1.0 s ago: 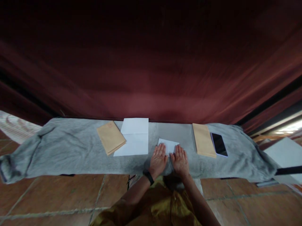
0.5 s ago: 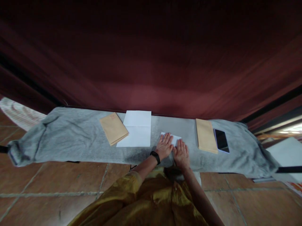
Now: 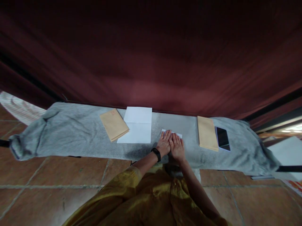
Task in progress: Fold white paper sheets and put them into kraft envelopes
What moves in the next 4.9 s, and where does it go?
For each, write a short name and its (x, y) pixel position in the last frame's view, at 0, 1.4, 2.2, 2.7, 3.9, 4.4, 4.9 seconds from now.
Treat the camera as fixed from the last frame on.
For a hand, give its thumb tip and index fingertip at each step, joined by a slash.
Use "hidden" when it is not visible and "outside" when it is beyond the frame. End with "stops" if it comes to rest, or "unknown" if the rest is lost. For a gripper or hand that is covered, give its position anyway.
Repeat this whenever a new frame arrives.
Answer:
kraft envelope: (114, 124) (114, 124) (114, 124) (113, 123) (153, 147) (158, 147) (159, 149)
left hand: (172, 143)/(173, 135) (162, 139)/(162, 133) (118, 136)/(115, 132) (116, 135)/(118, 135) (158, 164)/(166, 142) (163, 159)/(169, 142) (164, 160)/(171, 144)

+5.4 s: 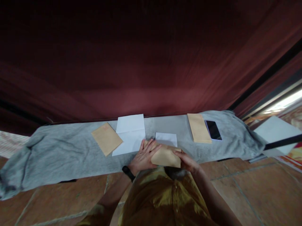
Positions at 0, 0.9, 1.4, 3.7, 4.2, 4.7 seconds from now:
small folded white paper: (167, 140) (167, 140) (165, 139) (169, 146) hidden hidden
kraft envelope: (161, 156) (148, 153) (143, 153) (156, 153) (158, 151) (163, 143)
left hand: (158, 168)/(161, 146) (151, 161)/(150, 144) (146, 160)/(142, 144) (156, 162)/(160, 145) (157, 160)/(162, 144) (155, 150)/(149, 142)
right hand: (172, 152)/(169, 151) (176, 140)/(177, 142) (172, 142)/(175, 139) (168, 150)/(168, 155) (172, 147)/(171, 150) unknown

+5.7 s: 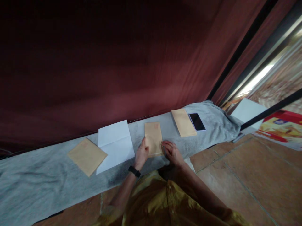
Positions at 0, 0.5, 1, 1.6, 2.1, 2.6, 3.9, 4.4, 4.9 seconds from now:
left hand: (148, 148)/(146, 139) (161, 134)/(160, 126) (162, 138)/(162, 131) (162, 151)/(163, 142) (155, 162)/(158, 155) (154, 160)/(156, 154) (159, 146)/(159, 139) (159, 142)/(159, 135) (151, 154)/(153, 147)
right hand: (165, 149)/(161, 145) (163, 150)/(159, 146) (163, 150)/(160, 146) (164, 150)/(161, 147) (156, 143)/(153, 135) (155, 142)/(153, 134) (161, 156)/(156, 151) (161, 155)/(156, 150) (160, 153)/(156, 149)

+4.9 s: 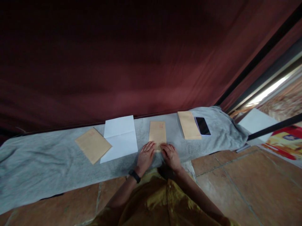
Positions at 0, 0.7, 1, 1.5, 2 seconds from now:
left hand: (154, 151)/(156, 145) (154, 149)/(155, 141) (167, 142)/(167, 135) (152, 146)/(152, 139) (153, 147)/(152, 142)
right hand: (163, 151)/(160, 147) (163, 160)/(160, 151) (162, 159)/(159, 153) (162, 159)/(159, 150) (161, 155)/(158, 149)

